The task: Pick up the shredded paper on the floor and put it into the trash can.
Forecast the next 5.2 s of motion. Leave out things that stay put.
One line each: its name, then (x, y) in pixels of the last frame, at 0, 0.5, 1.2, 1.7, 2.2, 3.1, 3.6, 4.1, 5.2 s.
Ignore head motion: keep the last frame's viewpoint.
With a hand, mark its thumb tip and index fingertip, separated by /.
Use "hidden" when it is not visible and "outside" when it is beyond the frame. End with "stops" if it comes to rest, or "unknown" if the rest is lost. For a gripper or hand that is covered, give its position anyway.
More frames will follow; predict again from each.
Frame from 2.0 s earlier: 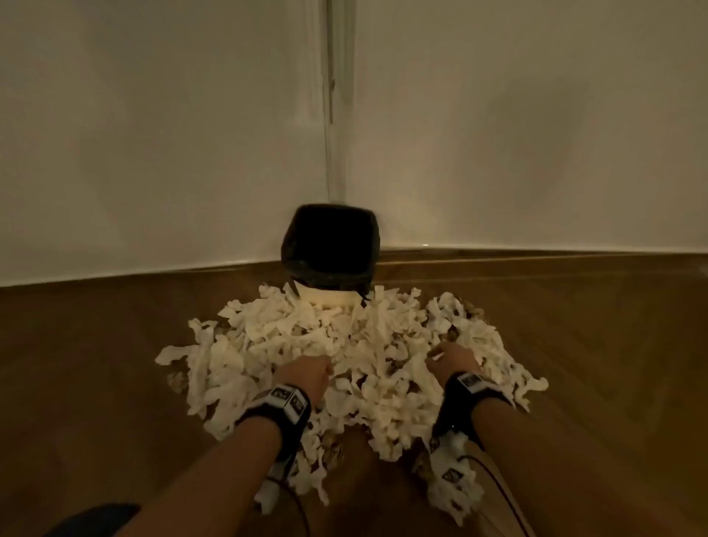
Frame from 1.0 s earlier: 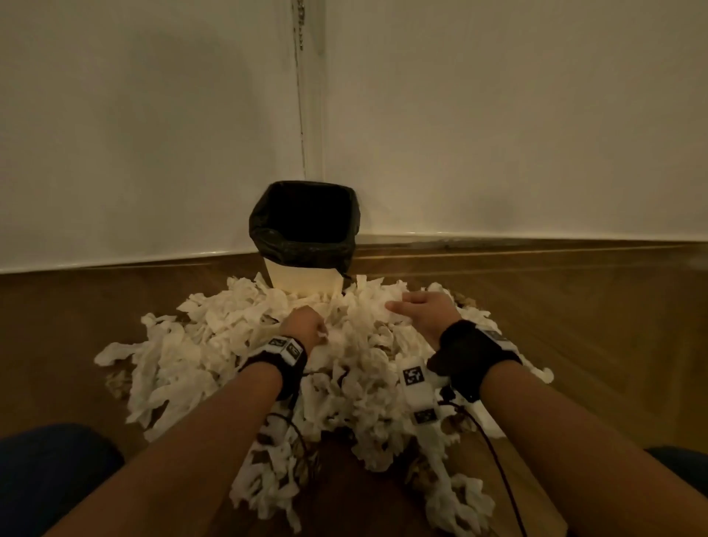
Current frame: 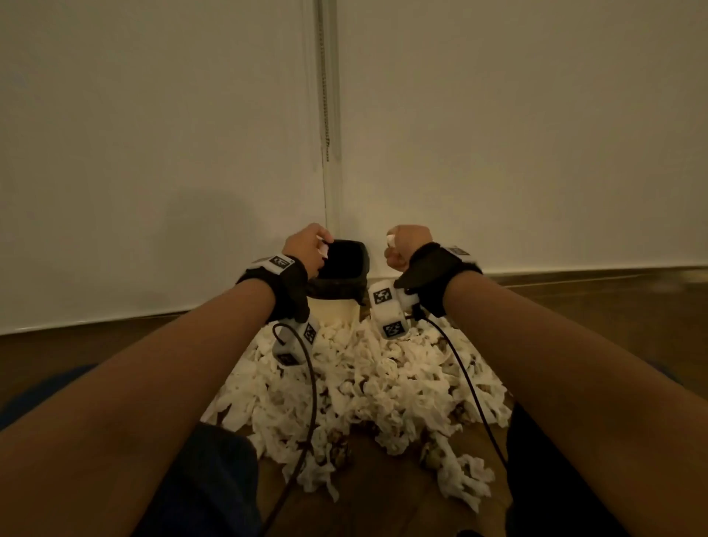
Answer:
small wad of white shredded paper: (323, 250) (319, 250) (322, 274) hidden hidden hidden hidden hidden hidden
small wad of white shredded paper: (392, 240) (352, 259) (352, 264) hidden hidden hidden hidden hidden hidden
handful of white shredded paper: hidden hidden hidden hidden hidden hidden hidden (326, 274) (311, 229)
handful of white shredded paper: hidden hidden hidden hidden hidden hidden (381, 312) (377, 260) (369, 227)
left hand: (314, 250)/(329, 243) (316, 253)/(317, 242) (319, 272)/(321, 267) (315, 261)/(310, 256) (329, 348)/(333, 347) (345, 383)/(339, 376) (325, 344)/(321, 337) (339, 282)/(328, 276) (306, 230)/(304, 223)
right hand: (391, 232)/(392, 232) (349, 265)/(351, 255) (352, 263)/(357, 265) (360, 262)/(357, 259) (386, 342)/(388, 348) (387, 369)/(385, 363) (384, 326)/(382, 322) (372, 240)/(371, 250) (355, 226)/(357, 234)

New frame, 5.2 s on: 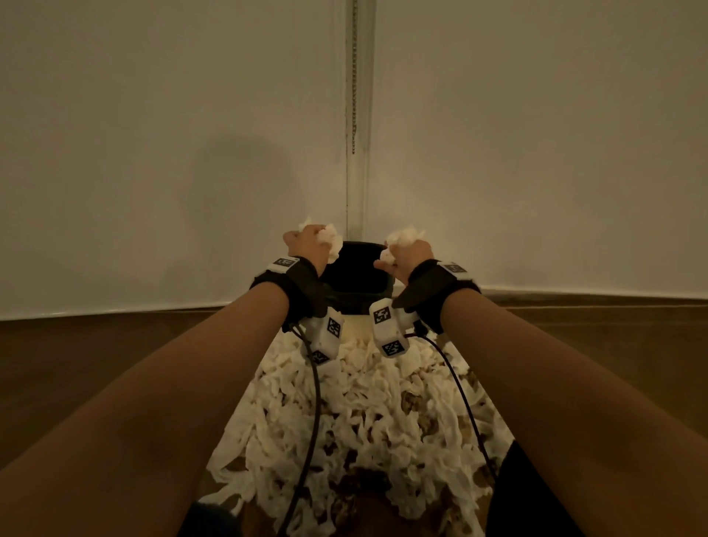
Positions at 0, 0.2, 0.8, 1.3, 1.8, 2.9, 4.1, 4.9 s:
left hand: (321, 240)/(321, 230) (336, 253)/(328, 243) (335, 260)/(337, 260) (352, 369)/(360, 372) (348, 422)/(360, 423) (352, 372)/(347, 378) (343, 247)/(343, 240) (373, 418)/(374, 411)
right hand: (383, 239)/(385, 247) (386, 254)/(393, 258) (381, 267)/(379, 268) (386, 337)/(396, 332) (397, 421)/(400, 400) (393, 370)/(399, 368) (383, 269)/(378, 262) (400, 389)/(400, 390)

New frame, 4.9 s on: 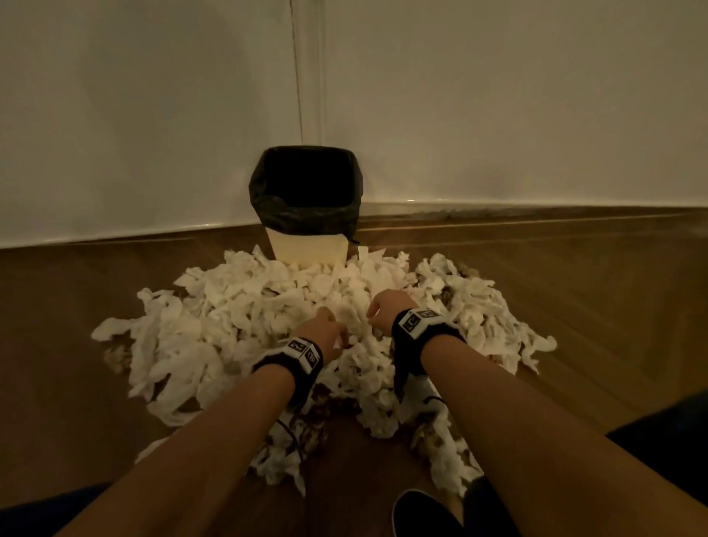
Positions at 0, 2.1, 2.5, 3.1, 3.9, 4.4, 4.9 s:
trailing bunch of white paper shreds: hidden (320, 274) (302, 213) (295, 137) hidden hidden hidden
short white paper strip: hidden (387, 270) (368, 204) (335, 167) hidden hidden hidden
left hand: (342, 346)/(344, 339) (309, 267)/(322, 267) (289, 215)/(293, 214) (283, 128)/(288, 129) (302, 175)/(314, 195) (355, 303)/(363, 299) (347, 330)/(352, 316)
right hand: (372, 314)/(372, 315) (393, 265)/(384, 269) (382, 206)/(374, 203) (342, 153)/(341, 156) (376, 191)/(374, 193) (415, 311)/(419, 312) (410, 335)/(417, 320)

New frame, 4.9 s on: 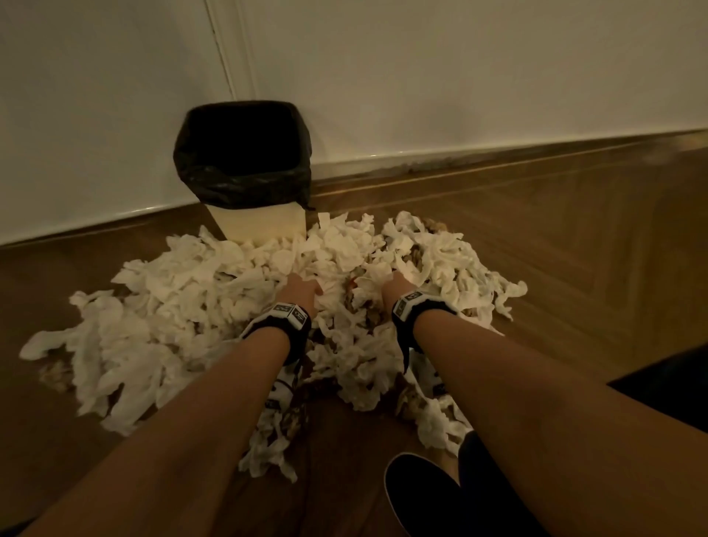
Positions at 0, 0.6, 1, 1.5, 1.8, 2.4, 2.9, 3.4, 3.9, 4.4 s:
bunch of white paper shreds: hidden (302, 257) (266, 190) (187, 123) (179, 79) hidden hidden hidden hidden hidden
wide white paper strip: hidden (352, 264) (313, 187) (255, 112) (267, 56) hidden hidden hidden hidden hidden
long white paper strip: hidden hidden hidden hidden hidden hidden hidden hidden (240, 225) (167, 72)
white paper scrap: hidden hidden hidden hidden hidden hidden hidden hidden (301, 218) (242, 60)
left hand: (315, 306)/(318, 291) (290, 255)/(291, 249) (259, 198)/(258, 190) (162, 70)/(174, 100) (159, 81)/(185, 75) (217, 127)/(217, 122) (223, 269)/(234, 268) (234, 298)/(246, 290) (238, 229)/(238, 210) (161, 44)/(165, 31)
right hand: (382, 301)/(387, 284) (357, 251)/(357, 246) (309, 179)/(310, 173) (270, 83)/(262, 81) (266, 96)/(264, 68) (284, 140)/(275, 131) (293, 261)/(301, 268) (309, 320)/(318, 308) (299, 221)/(299, 210) (253, 48)/(246, 34)

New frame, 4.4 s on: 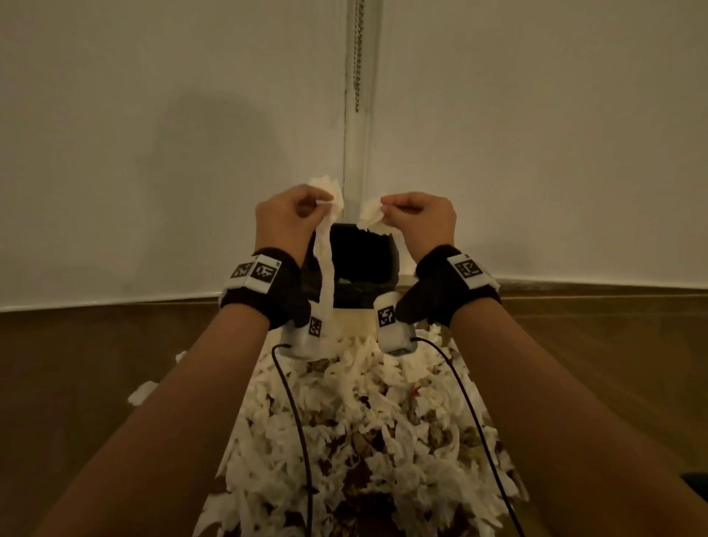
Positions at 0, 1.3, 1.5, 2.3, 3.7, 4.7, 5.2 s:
left hand: (326, 205)/(332, 200) (340, 256)/(345, 254) (343, 293)/(344, 306) (345, 384)/(345, 383) (336, 215)/(339, 212) (331, 263)/(326, 237) (331, 334)/(336, 330)
right hand: (383, 210)/(380, 202) (381, 261)/(376, 261) (382, 288)/(379, 295) (373, 407)/(377, 399) (425, 224)/(424, 223) (385, 274)/(383, 262) (374, 303)/(374, 314)

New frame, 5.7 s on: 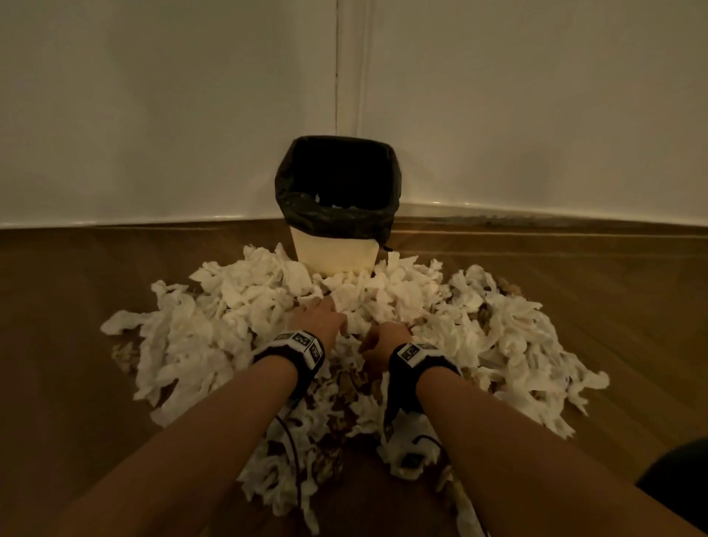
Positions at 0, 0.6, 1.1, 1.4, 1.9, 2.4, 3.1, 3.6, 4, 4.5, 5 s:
clump of white shredded paper: hidden hidden hidden hidden (360, 293) (352, 196) (325, 112) (337, 194) hidden hidden hidden
clump of white and brown paper shreds: hidden hidden hidden hidden (414, 293) (432, 206) (400, 134) (376, 180) hidden hidden hidden
left hand: (332, 333)/(342, 330) (330, 345)/(347, 332) (334, 361)/(346, 336) (343, 342)/(344, 333) (348, 292)/(342, 280) (330, 195)/(333, 174) (319, 118)/(307, 97) (319, 162)/(311, 151) (330, 205)/(345, 226) (370, 366)/(379, 355) (369, 384)/(369, 360)
right hand: (364, 352)/(363, 352) (349, 355)/(355, 352) (365, 315)/(384, 322) (377, 319)/(376, 320) (416, 289)/(423, 280) (447, 196)/(455, 183) (413, 123)/(433, 111) (384, 165)/(397, 146) (418, 205)/(402, 208) (403, 329)/(400, 330) (394, 359)/(386, 358)

